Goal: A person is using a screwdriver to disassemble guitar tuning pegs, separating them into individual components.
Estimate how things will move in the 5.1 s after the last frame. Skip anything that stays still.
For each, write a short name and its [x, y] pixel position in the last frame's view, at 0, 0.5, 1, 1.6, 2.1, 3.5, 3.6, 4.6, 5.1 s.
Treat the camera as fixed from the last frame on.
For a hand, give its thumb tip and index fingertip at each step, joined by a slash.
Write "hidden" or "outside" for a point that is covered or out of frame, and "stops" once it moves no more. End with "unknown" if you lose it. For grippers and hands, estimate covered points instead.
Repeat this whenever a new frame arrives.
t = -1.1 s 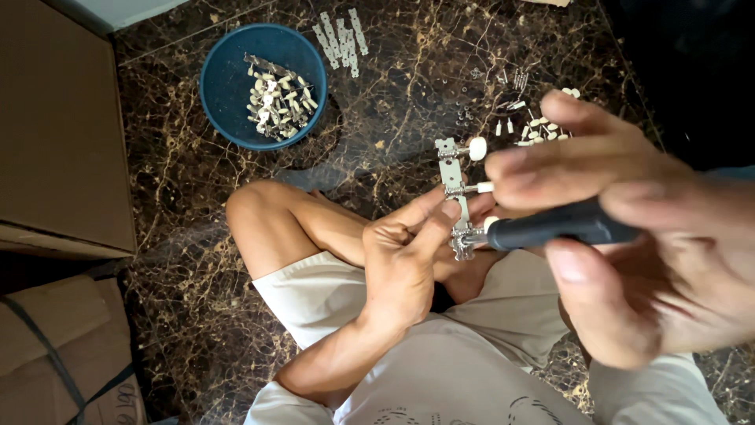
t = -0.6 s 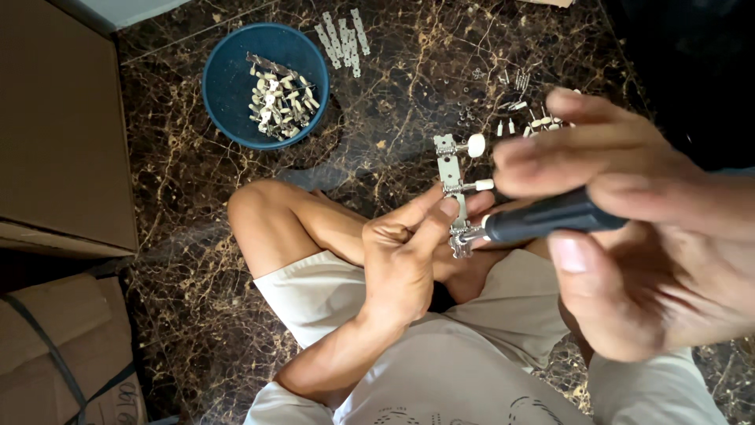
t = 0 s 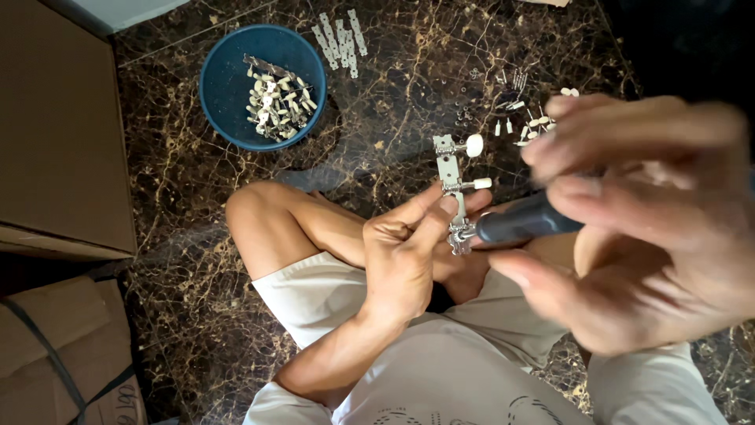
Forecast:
black-handled screwdriver: [525, 221] [583, 240] hidden hidden hidden hidden hidden [443, 178] [443, 178]
metal tuner mounting plate: [452, 192] [446, 194] [432, 195] [416, 178] [414, 182] [419, 191] [419, 191] [405, 202] [405, 205]
tuning peg with white knob: [470, 146] [462, 149] [446, 150] [414, 136] [414, 151] [425, 157] [426, 156] [420, 177] [424, 196]
tuning peg with white knob: [475, 184] [469, 186] [455, 186] [433, 168] [431, 178] [435, 183] [435, 184] [422, 205] [419, 224]
tuning peg with white knob: [478, 224] [476, 225] [464, 225] [451, 198] [447, 202] [443, 210] [444, 209] [423, 232] [413, 248]
small metal gear: [459, 237] [454, 238] [442, 239] [438, 216] [435, 214] hidden hidden hidden hidden
left hand: [452, 201]/[459, 180] [445, 201]/[449, 190] [433, 201]/[447, 180] [417, 196]/[409, 174] [425, 201]/[415, 180] [418, 200]/[422, 186] [418, 203]/[422, 191] [400, 205]/[411, 203] [407, 205]/[416, 217]
right hand: [522, 237]/[565, 175] [572, 260]/[634, 248] [432, 170]/[439, 191] [447, 231]/[462, 216] [439, 211]/[445, 211] [439, 170]/[421, 187] [441, 175]/[426, 191] [535, 142]/[534, 134] [509, 129]/[511, 131]

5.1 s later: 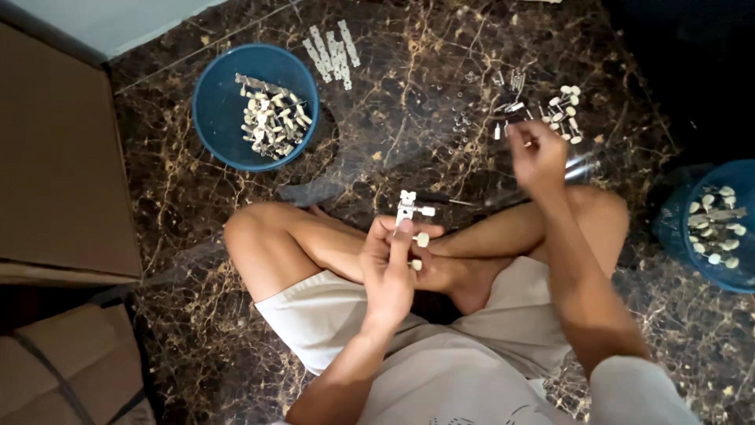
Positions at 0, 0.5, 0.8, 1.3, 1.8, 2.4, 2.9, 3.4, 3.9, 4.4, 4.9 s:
metal tuner mounting plate: [405, 221] [438, 254] [419, 256] [404, 221] [407, 213] [442, 223] [416, 212] [415, 202] [456, 209] [452, 219] [441, 231]
tuning peg with white knob: [423, 211] [450, 253] hidden hidden hidden hidden hidden hidden hidden hidden hidden
tuning peg with white knob: [420, 240] [429, 258] [437, 273] [424, 230] [427, 225] [452, 245] hidden hidden hidden hidden hidden
tuning peg with white knob: [415, 264] [419, 262] [422, 260] [426, 257] [427, 254] [439, 249] [451, 243] [460, 237] [475, 254] [465, 267] [531, 133]
left hand: [406, 221]/[416, 232] [433, 269]/[435, 255] [417, 276]/[423, 257] [410, 242]/[422, 212] [407, 238]/[427, 207] [430, 248]/[449, 212] [436, 255]/[442, 211] [448, 253]/[470, 247] [454, 257]/[459, 262] [449, 235]/[438, 262] [444, 247]/[452, 270]
right hand: [510, 132]/[512, 134] [454, 273]/[454, 263] [460, 257]/[451, 257] [552, 136]/[557, 130] [521, 125]/[526, 123] [451, 246]/[447, 264] [553, 117]/[558, 119] [538, 125]/[544, 123] [476, 268]/[466, 256] [468, 278]/[463, 286] [529, 140]/[528, 142]

